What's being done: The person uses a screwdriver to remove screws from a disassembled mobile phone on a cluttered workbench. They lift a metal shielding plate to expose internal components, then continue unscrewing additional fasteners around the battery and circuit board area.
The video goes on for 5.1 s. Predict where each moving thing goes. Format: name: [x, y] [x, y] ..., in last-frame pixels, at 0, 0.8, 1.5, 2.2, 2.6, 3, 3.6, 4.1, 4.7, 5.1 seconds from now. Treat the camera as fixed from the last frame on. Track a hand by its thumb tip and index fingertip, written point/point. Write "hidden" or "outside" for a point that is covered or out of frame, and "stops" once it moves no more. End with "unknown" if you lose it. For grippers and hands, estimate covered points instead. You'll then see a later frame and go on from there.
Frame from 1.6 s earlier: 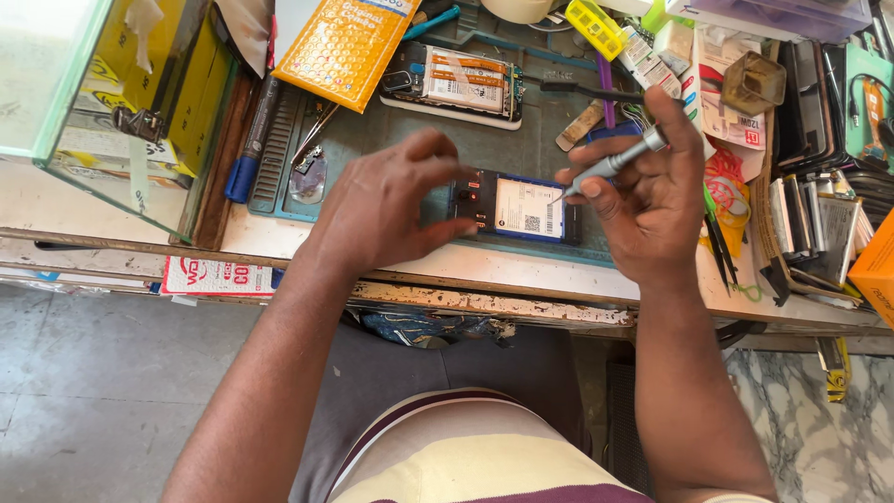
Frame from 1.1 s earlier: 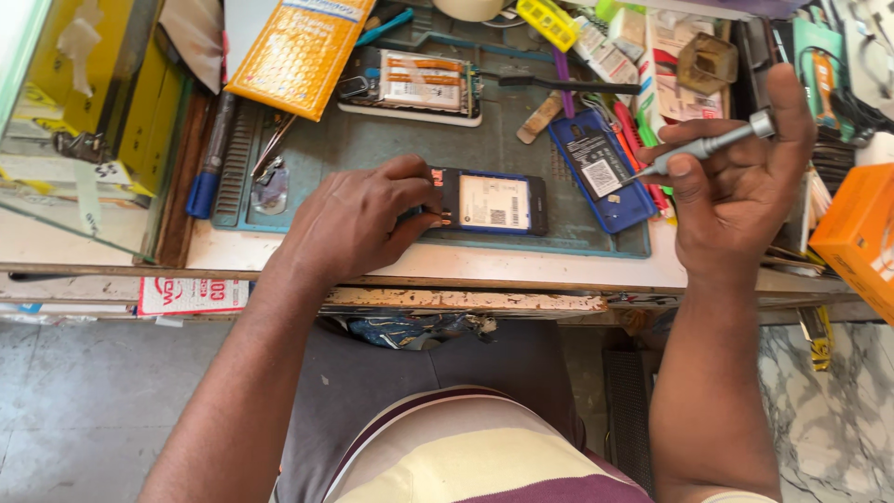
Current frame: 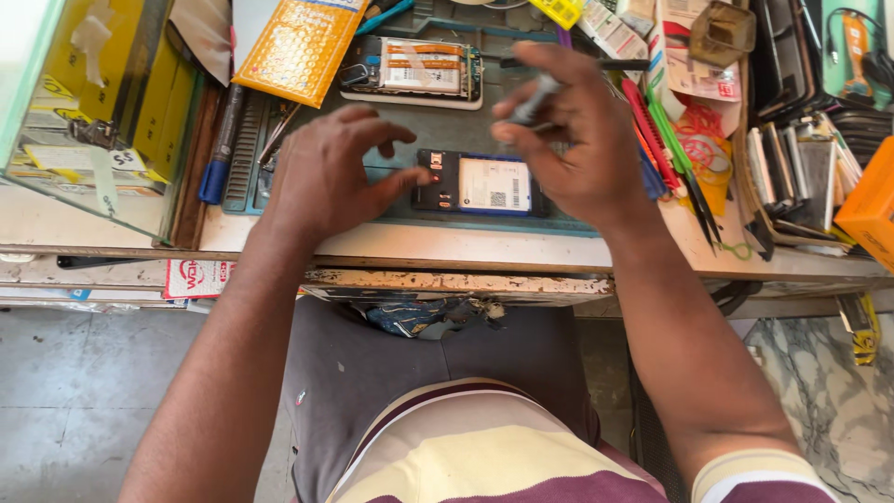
silver precision screwdriver: [528, 108] [458, 106] [456, 94] [454, 97] [474, 84] [670, 91] [587, 92] [428, 94] [421, 101] [414, 107]
left hand: [430, 181]/[410, 139] [428, 221]/[403, 146] [428, 221]/[403, 145] [427, 223]/[404, 146] [421, 223]/[398, 150] [420, 220]/[401, 145] [422, 220]/[401, 146] [418, 225]/[396, 154] stops
right hand: [499, 126]/[527, 53] [431, 135]/[438, 67] [455, 114]/[430, 57] [457, 124]/[436, 54] [454, 110]/[484, 17] [634, 96]/[655, 86] [557, 110]/[570, 84] [407, 120]/[408, 57] [411, 122]/[397, 67] [424, 128]/[388, 61]

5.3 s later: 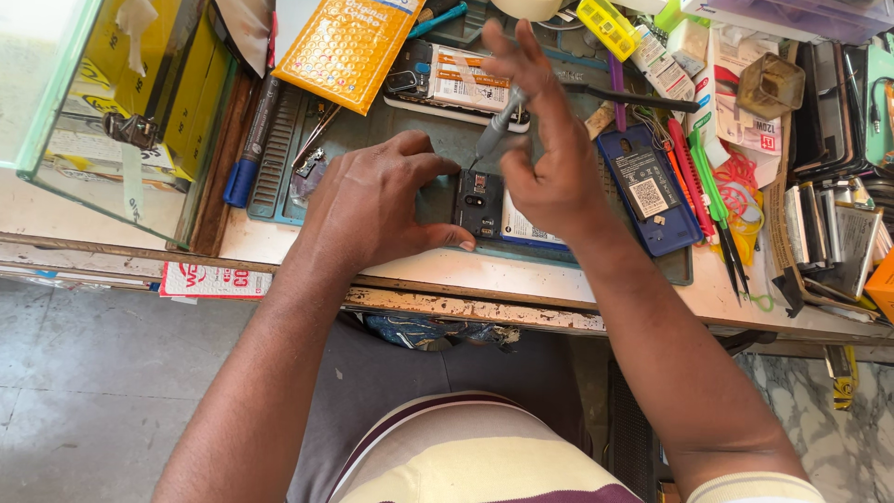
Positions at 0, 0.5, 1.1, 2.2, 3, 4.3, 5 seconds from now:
silver precision screwdriver: [496, 129] [496, 132] [502, 128] [733, 190] [562, 157] [498, 151] [488, 155]
right hand: [513, 147]/[485, 77] [505, 148]/[489, 76] [493, 155]/[494, 80] [711, 187]/[729, 175] [531, 176]/[579, 108] [459, 173]/[495, 109] [472, 184]/[489, 104]

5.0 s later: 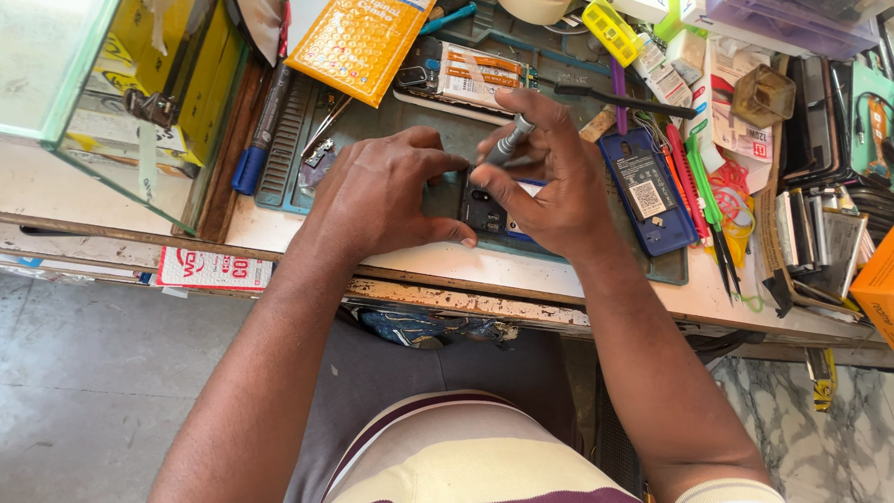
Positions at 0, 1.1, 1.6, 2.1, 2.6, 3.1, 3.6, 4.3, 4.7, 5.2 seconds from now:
silver precision screwdriver: [503, 148] [513, 147] [516, 141] [584, 121] [530, 140] [530, 140] [742, 178] [641, 170] [505, 187] [499, 194]
left hand: [468, 247]/[462, 167] [471, 250]/[464, 162] [470, 249]/[465, 164] [468, 246]/[463, 163] [469, 249]/[464, 167] [469, 249]/[463, 167] [472, 248]/[464, 166] [464, 213]/[466, 167] [449, 203]/[461, 166] [450, 207]/[460, 167]
right hand: [484, 176]/[509, 98] [520, 168]/[512, 99] [503, 160]/[520, 91] [557, 137]/[612, 65] [508, 157]/[541, 84] [510, 157]/[548, 86] [711, 174]/[736, 167] [604, 185]/[641, 153] [476, 208]/[499, 142] [462, 217]/[494, 158]

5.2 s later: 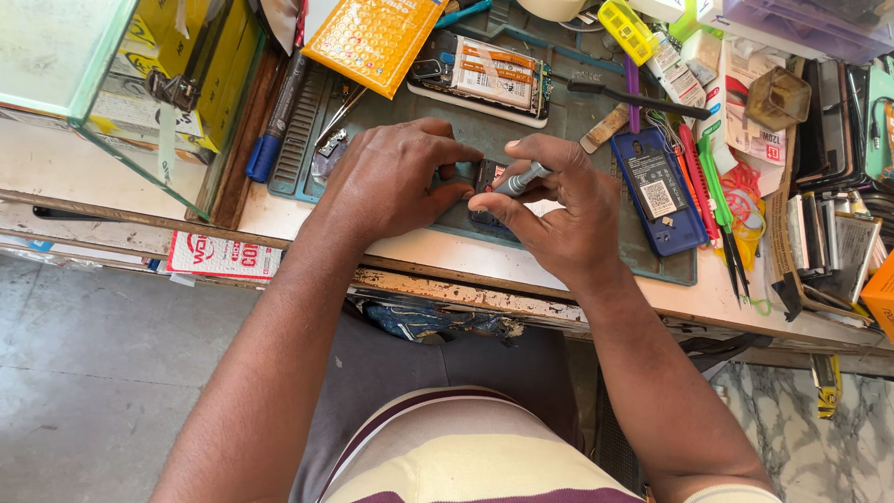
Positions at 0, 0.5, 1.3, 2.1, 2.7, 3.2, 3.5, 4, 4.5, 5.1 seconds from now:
silver precision screwdriver: [517, 182] [504, 183] [510, 175] [512, 186] [532, 177] [729, 169] [775, 195] [730, 171] [517, 153] [511, 159]
black and blue phone with white label: [525, 204] [532, 205] [530, 202] [534, 202] [530, 206] [542, 206] [545, 206] [542, 204] [518, 209] [517, 206]
right hand: [478, 204]/[514, 145] [480, 210]/[493, 142] [504, 191]/[499, 128] [524, 194]/[511, 134] [525, 191]/[564, 110] [701, 176]/[736, 147] [757, 190]/[775, 188] [702, 165]/[734, 156] [492, 167]/[517, 105] [468, 176]/[505, 120]

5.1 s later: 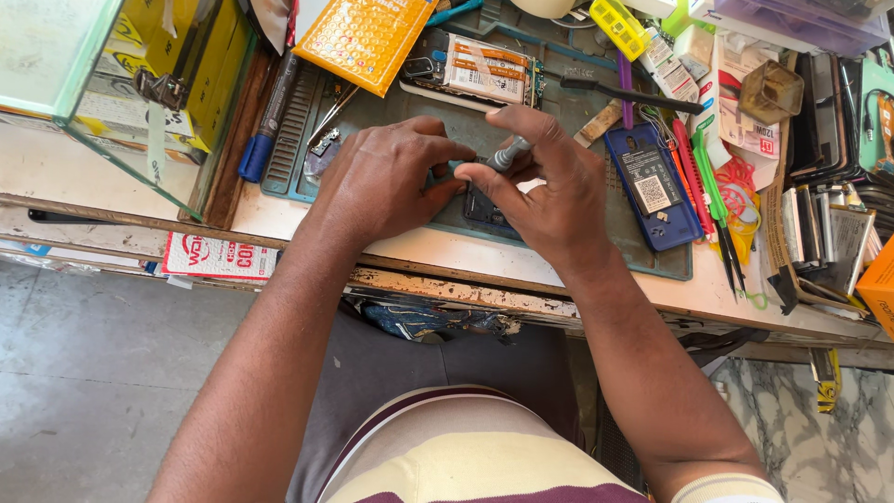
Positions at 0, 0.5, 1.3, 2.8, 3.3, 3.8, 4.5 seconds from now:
silver precision screwdriver: [504, 156] [499, 151] [516, 147] [527, 153] [544, 157] [686, 158] [810, 225]
black and blue phone with white label: [513, 204] [524, 197] [524, 202] [528, 198] [530, 205] [537, 204] [546, 206]
left hand: [459, 188]/[466, 155] [457, 189]/[466, 159] [460, 190]/[473, 158] [451, 186]/[473, 154] [449, 181]/[468, 156] [460, 189]/[474, 161] [498, 183]/[487, 171]
right hand: [461, 174]/[497, 117] [472, 171]/[487, 108] [516, 169]/[498, 105] [499, 174]/[508, 100] [503, 173]/[555, 81] [631, 162]/[667, 124] [745, 211]/[799, 184]

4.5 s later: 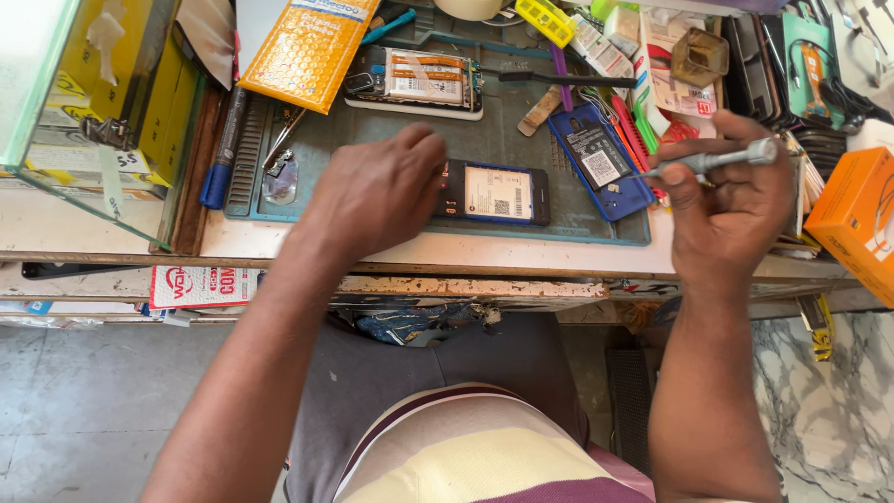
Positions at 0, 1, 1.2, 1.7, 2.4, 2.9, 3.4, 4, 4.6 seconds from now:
silver precision screwdriver: [705, 162] [564, 141] [508, 132] [479, 126] stops
black and blue phone with white label: [487, 193] [490, 190] [486, 192] [480, 190] [480, 186] [467, 188] [443, 196] [436, 193] [436, 195]
flat tan metal pry tool: [539, 110] [539, 110] [538, 111] [535, 113] [547, 37] [514, 152] [464, 184] [441, 195] [441, 171]
left hand: [440, 179]/[428, 170] [471, 217]/[451, 144] [458, 224]/[431, 146] [444, 226]/[428, 148] [421, 203]/[419, 110] [411, 185]/[411, 151] [429, 205]/[428, 177] [437, 205]/[423, 178] [442, 213]/[414, 163]
right hand: [670, 164]/[716, 130] [557, 170]/[572, 124] [505, 151]/[505, 127] [549, 129]/[528, 112] [536, 50]/[554, 34] [479, 163]/[478, 141] [449, 192]/[452, 178] [449, 190]/[456, 181] [440, 182]/[450, 172]

